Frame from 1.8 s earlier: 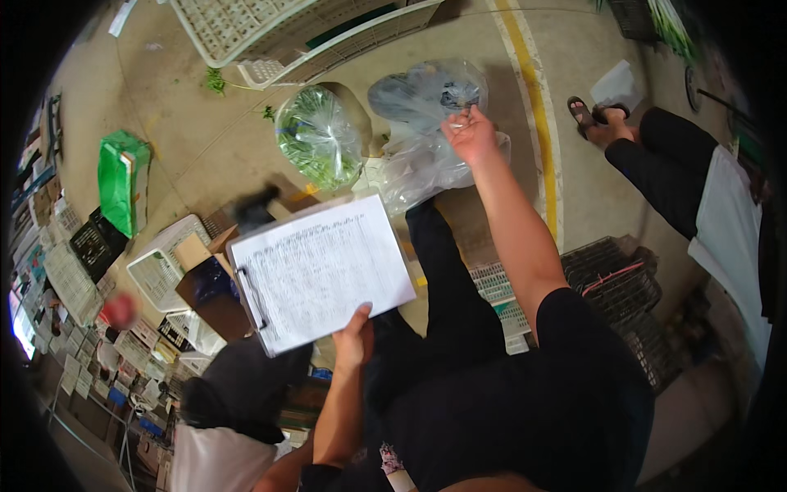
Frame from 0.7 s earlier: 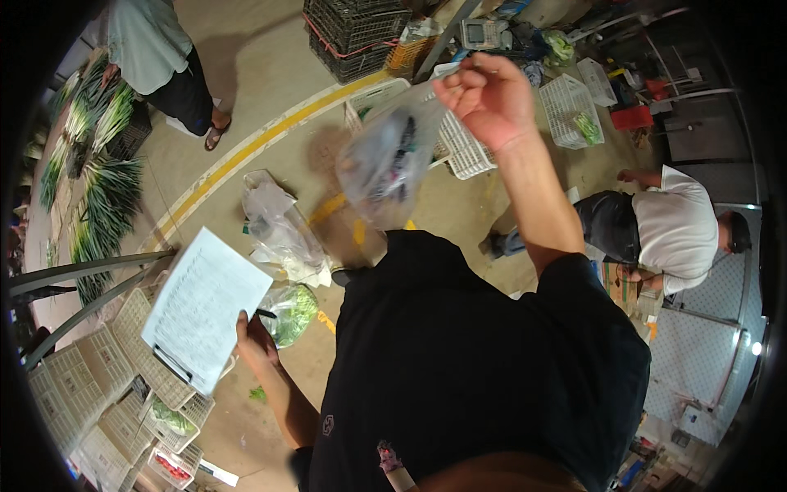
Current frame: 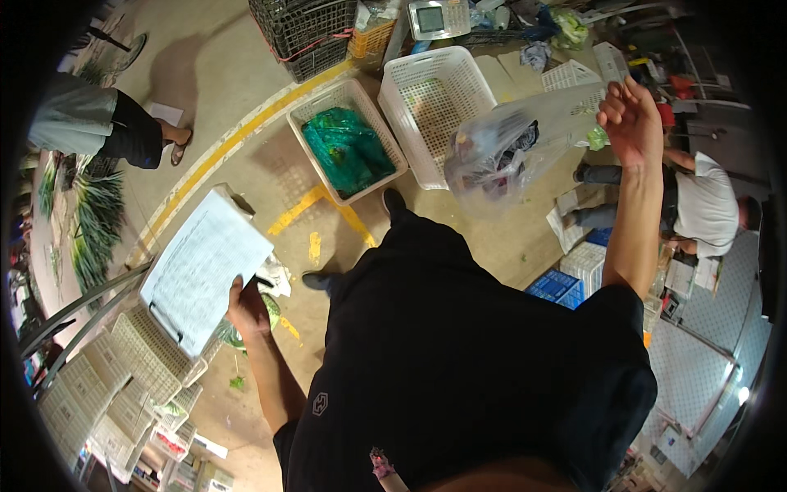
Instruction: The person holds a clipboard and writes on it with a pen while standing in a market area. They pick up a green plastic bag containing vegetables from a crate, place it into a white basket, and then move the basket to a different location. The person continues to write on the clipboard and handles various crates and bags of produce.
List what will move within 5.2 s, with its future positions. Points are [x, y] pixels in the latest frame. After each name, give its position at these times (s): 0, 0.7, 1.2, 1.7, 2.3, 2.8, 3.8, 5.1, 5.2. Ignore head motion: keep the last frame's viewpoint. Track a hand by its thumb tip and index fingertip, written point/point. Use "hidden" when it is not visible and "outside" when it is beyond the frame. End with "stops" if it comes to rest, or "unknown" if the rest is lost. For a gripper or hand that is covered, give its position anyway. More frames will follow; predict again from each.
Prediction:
clipboard with paper forms: [205, 271] [251, 235] [276, 209] [337, 129] [339, 119] [320, 300] [322, 310] [330, 279] [330, 260]
black pen: [263, 283] [327, 258] [345, 250] hidden hidden [549, 215] [495, 275] [489, 257] [491, 253]
clear plastic bag of dark vegetables: [504, 154] [460, 95] [454, 98] [541, 213] stops
left hand: [234, 281]/[238, 271] [301, 255]/[270, 237] [321, 236]/[296, 217] [357, 163]/[351, 153] [372, 167]/[369, 142] [406, 295]/[369, 260] [418, 287]/[389, 262] [422, 260]/[399, 241] [423, 252]/[406, 234]
right hand: [629, 81]/[616, 92] [500, 61]/[502, 67] [480, 88]/[477, 90] [397, 182]/[394, 183] [377, 181]/[357, 173] [528, 206]/[519, 195] [460, 279]/[454, 279] [469, 259]/[456, 244] [464, 255]/[466, 245]

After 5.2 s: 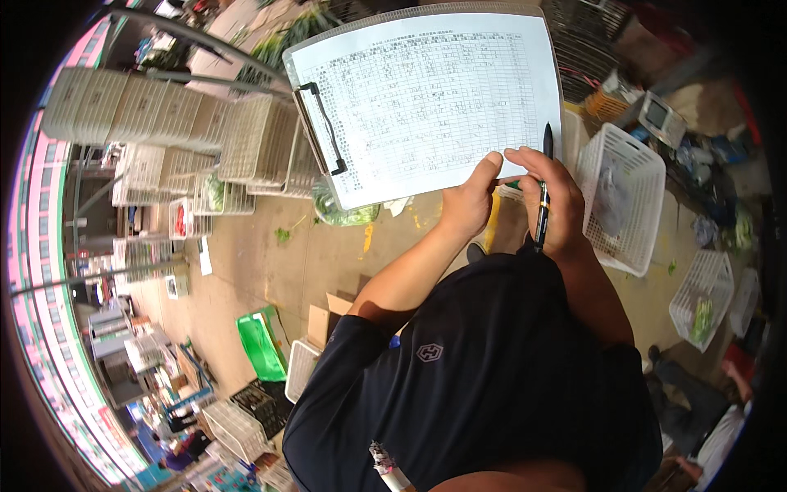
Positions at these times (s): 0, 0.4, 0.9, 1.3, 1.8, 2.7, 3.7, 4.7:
clipboard with paper forms: [427, 107] [449, 88] [480, 58] [542, 76] [530, 60] [458, 65] [468, 67] [458, 115]
black pen: [544, 187] [530, 196] [546, 180] [606, 224] [612, 466] [614, 398] [647, 480] [632, 112]
lit cigarette: [389, 467] [389, 467] [389, 467] [389, 467] [389, 467] [479, 312] [495, 431] [659, 198]
left hand: [493, 155]/[490, 140] [496, 152]/[487, 117] [520, 124]/[522, 111] [582, 161]/[587, 145] [570, 151]/[567, 111] [513, 130]/[498, 94] [497, 126]/[490, 92] [479, 157]/[489, 158]
right hand: [522, 178]/[524, 149] [510, 184]/[516, 156] [533, 161]/[541, 136] [585, 204]/[608, 182] [586, 445]/[579, 398] [542, 384]/[499, 343] [586, 490]/outside [634, 118]/[635, 114]

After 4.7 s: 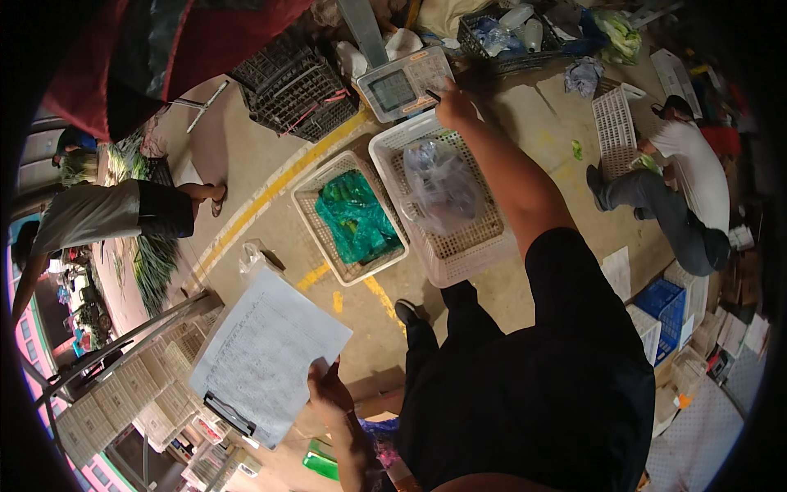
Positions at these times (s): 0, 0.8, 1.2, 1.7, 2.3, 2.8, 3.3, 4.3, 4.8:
clipboard with paper forms: [271, 357] [283, 345] [298, 368] [273, 347] [223, 419] [215, 398] [240, 379] [254, 385] [248, 426]
black pen: [434, 96] [428, 203] [424, 249] [475, 214] [458, 404] outside outside outside outside
clear plastic bag of dark vegetables: [440, 184] [436, 185] [437, 187] [432, 206] [423, 271] stops
lit cigarette: [393, 467] [393, 467] [393, 467] [393, 467] outside outside outside outside outside
left hand: [310, 371]/[317, 363] [323, 362]/[325, 345] [336, 381]/[335, 365] [326, 361]/[316, 347] [279, 435]/[252, 405] [269, 418]/[240, 386] [284, 394]/[261, 371] [303, 405]/[274, 377] [313, 444]/[274, 414]
right hand: [441, 102]/[440, 93] [443, 203]/[430, 184] [434, 253]/[433, 253] [462, 215]/[458, 208] outside outside outside outside outside

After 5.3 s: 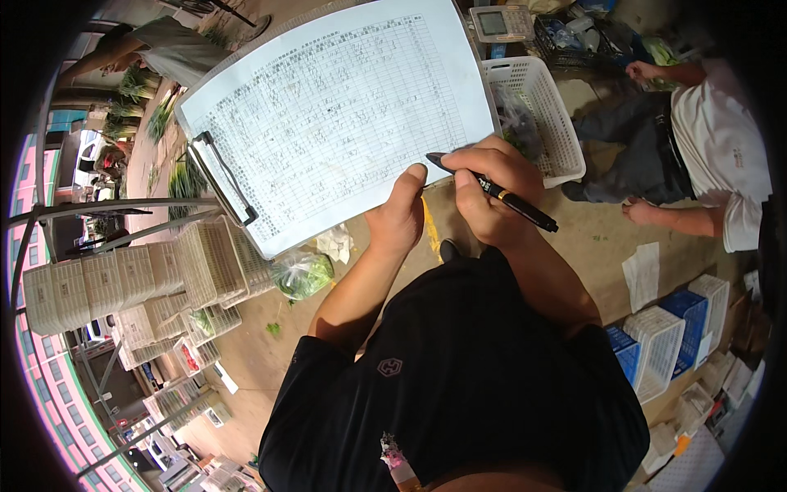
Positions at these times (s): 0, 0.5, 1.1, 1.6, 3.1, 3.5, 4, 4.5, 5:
clipboard with paper forms: [338, 123] [337, 122] [328, 120] [329, 128] [334, 137] [338, 114] [410, 110] [428, 106] [422, 112]
black pen: [492, 191] [489, 189] [470, 177] [465, 177] [390, 189] [431, 170] [460, 157] [447, 110] [429, 114]
green plastic bag: [440, 143] [440, 143] [440, 143] [440, 143] [440, 143] [440, 143] [440, 143] [440, 143] [428, 163]
left hand: [418, 171]/[390, 132] [418, 172]/[392, 133] [416, 169]/[394, 132] [424, 174]/[420, 143] [333, 169]/[337, 155] [334, 147]/[345, 144] [404, 135]/[407, 130] [433, 132]/[435, 129] [415, 183]/[416, 182]
right hand: [460, 173]/[453, 156] [457, 170]/[452, 155] [443, 168]/[435, 137] [438, 165]/[431, 142] [400, 180]/[394, 163] [360, 159]/[359, 150] [459, 166]/[470, 148] [443, 113]/[450, 114] [430, 170]/[432, 169]

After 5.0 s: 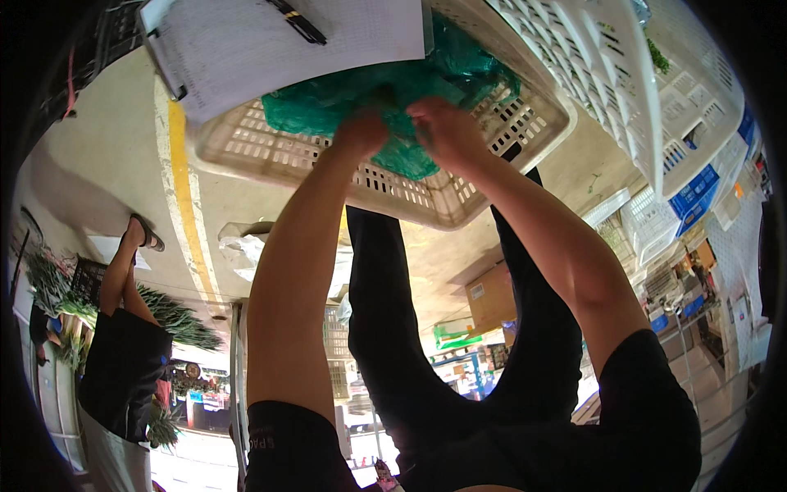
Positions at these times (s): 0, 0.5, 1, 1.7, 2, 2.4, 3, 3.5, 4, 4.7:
green plastic bag: [393, 105] [396, 107] [393, 110] [374, 112] [377, 109] [387, 109] [392, 113] [403, 107] [436, 136] [462, 174]
bunch of long green gourds with white paper: hidden hidden [345, 94] [337, 93] [371, 86] [376, 91] [370, 103] [440, 164] [466, 225] [494, 288]
left hand: [382, 126]/[375, 115] [337, 73]/[320, 81] [300, 85]/[301, 85] [300, 80]/[304, 74] [313, 81]/[317, 75] [312, 73]/[321, 64] [310, 93]/[321, 82] [391, 149]/[394, 139] [422, 206]/[428, 191] [447, 263]/[452, 247]
right hand: [417, 120]/[414, 111] [433, 71]/[448, 59] [371, 73]/[381, 62] [341, 50]/[344, 30] [346, 41]/[349, 21] [354, 38]/[358, 17] [350, 60]/[354, 42] [417, 127]/[411, 96] [456, 188]/[448, 159] [498, 251]/[488, 218]

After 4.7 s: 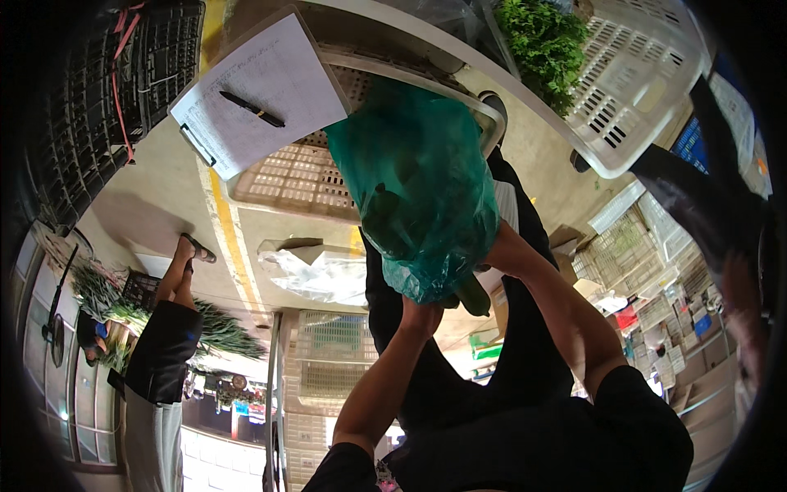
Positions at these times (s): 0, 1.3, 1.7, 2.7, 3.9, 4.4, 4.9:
green plastic bag: [418, 191] [534, 153] [433, 30] [415, 61] [336, 259] [344, 257] [351, 238]
bunch of long green gourds with white paper: [465, 283] [692, 206] hidden [455, 21] stops
left hand: [423, 264]/[434, 251] [643, 325]/[636, 273] [607, 89]/[563, 37] [416, 90]/[405, 97] [335, 423]/[319, 396] [287, 412]/[291, 399] [301, 368]/[278, 355]
right hand: [456, 249]/[453, 223] [697, 305]/[690, 179] [638, 68]/outside [486, 104]/[504, 69] [411, 163]/[403, 145] unknown

